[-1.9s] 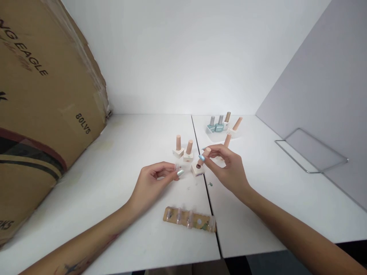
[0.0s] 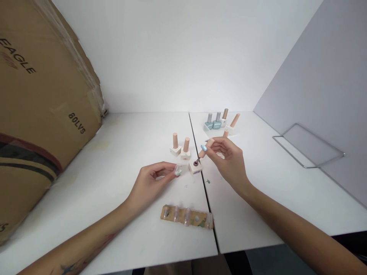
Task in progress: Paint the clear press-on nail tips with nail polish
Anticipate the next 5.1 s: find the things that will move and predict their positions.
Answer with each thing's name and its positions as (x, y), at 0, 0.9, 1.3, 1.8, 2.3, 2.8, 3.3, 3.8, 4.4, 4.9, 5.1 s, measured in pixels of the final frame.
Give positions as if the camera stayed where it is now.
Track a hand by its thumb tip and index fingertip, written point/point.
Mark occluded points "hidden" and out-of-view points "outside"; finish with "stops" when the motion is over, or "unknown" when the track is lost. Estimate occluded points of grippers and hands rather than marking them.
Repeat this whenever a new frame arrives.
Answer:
peach nail polish brush cap: (206, 149) (197, 157) (195, 161) (195, 161) (194, 162) (195, 161) (199, 156) (201, 154) (196, 167) (194, 168) (203, 157)
clear nail tip on a small stand: (178, 168) (181, 176) (181, 177) (181, 177) (181, 178) (182, 178) (181, 176) (182, 177) (183, 180) (183, 181) (183, 178)
left hand: (179, 170)/(180, 170) (180, 178)/(180, 176) (180, 178)/(181, 177) (180, 177)/(181, 177) (180, 178)/(182, 178) stops
right hand: (206, 147)/(208, 148) (202, 157)/(200, 141) (199, 161)/(201, 148) (199, 161)/(202, 149) (198, 163)/(202, 151) (199, 161)/(202, 150) (204, 156)/(208, 146) (205, 154)/(210, 144) (200, 168)/(204, 155) (199, 170)/(202, 156) (206, 160)/(212, 148)

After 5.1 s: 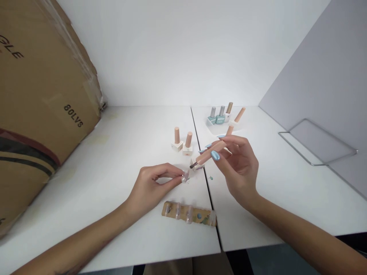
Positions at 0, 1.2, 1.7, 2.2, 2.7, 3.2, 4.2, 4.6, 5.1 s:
peach nail polish brush cap: (209, 154) (209, 150) (211, 152) (206, 161) (201, 165) (205, 155) (207, 158) (210, 155) (206, 161)
right hand: (213, 157)/(220, 144) (215, 151)/(221, 141) (215, 154)/(223, 143) (210, 164)/(217, 149) (205, 166)/(212, 152) (209, 159)/(217, 147) (212, 160)/(220, 147) (214, 157)/(223, 145) (210, 163)/(218, 150)

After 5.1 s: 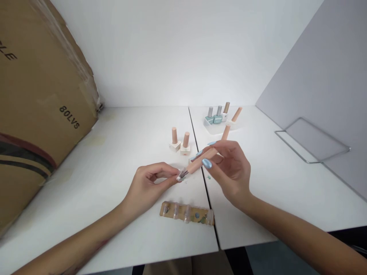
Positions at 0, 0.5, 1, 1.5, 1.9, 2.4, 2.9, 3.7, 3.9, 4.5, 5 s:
peach nail polish brush cap: (201, 160) (200, 161) (202, 154) (207, 149) (206, 150) (205, 156) (202, 161) (203, 162) (205, 153) (207, 156) (202, 165)
right hand: (206, 162)/(214, 149) (205, 161)/(212, 150) (208, 154)/(214, 144) (211, 150)/(219, 141) (210, 152)/(220, 142) (209, 157)/(217, 146) (206, 161)/(214, 149) (207, 162)/(214, 150) (210, 153)/(217, 143) (210, 158)/(219, 146) (206, 165)/(213, 152)

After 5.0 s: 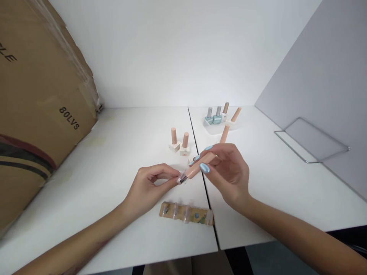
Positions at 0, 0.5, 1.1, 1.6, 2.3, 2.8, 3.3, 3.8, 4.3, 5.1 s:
peach nail polish brush cap: (200, 165) (198, 163) (206, 154) (205, 157) (203, 154) (206, 152) (206, 153) (203, 159) (200, 165) (199, 163)
right hand: (204, 166)/(211, 153) (203, 164)/(209, 152) (210, 157)/(218, 146) (209, 159)/(216, 148) (208, 156)/(215, 146) (211, 153)/(218, 144) (211, 153)/(217, 144) (207, 161)/(214, 149) (204, 164)/(210, 152) (204, 162)/(210, 150)

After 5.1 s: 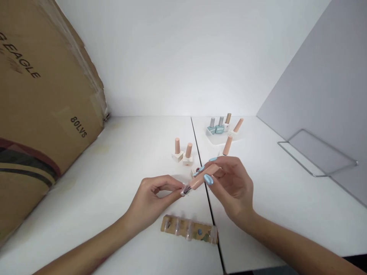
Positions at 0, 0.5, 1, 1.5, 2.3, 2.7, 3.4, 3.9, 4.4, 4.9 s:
peach nail polish brush cap: (204, 176) (205, 168) (210, 162) (210, 168) (211, 164) (210, 164) (202, 172) (206, 166) (209, 161) (210, 166)
right hand: (209, 175)/(215, 163) (211, 168)/(217, 160) (216, 164)/(222, 156) (215, 168)/(220, 160) (216, 163)/(222, 157) (215, 163)/(222, 157) (209, 168)/(211, 164) (211, 165)/(215, 159) (214, 164)/(221, 157) (215, 168)/(222, 161)

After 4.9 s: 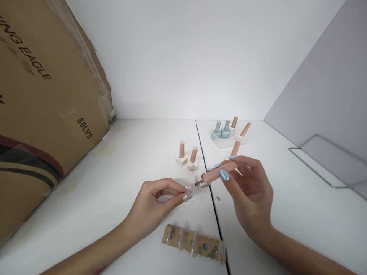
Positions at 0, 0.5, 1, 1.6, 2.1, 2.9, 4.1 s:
peach nail polish brush cap: (219, 172) (213, 186) (210, 183) (220, 169) (217, 180) (221, 176) (214, 177)
clear nail tip on a small stand: (189, 194) (189, 195) (189, 195) (190, 193) (190, 194) (183, 189) (191, 193)
right hand: (224, 175)/(233, 167) (217, 186)/(226, 173) (215, 187)/(224, 174) (225, 173)/(235, 164) (222, 180)/(230, 170) (226, 176)/(236, 167) (218, 179)/(227, 168)

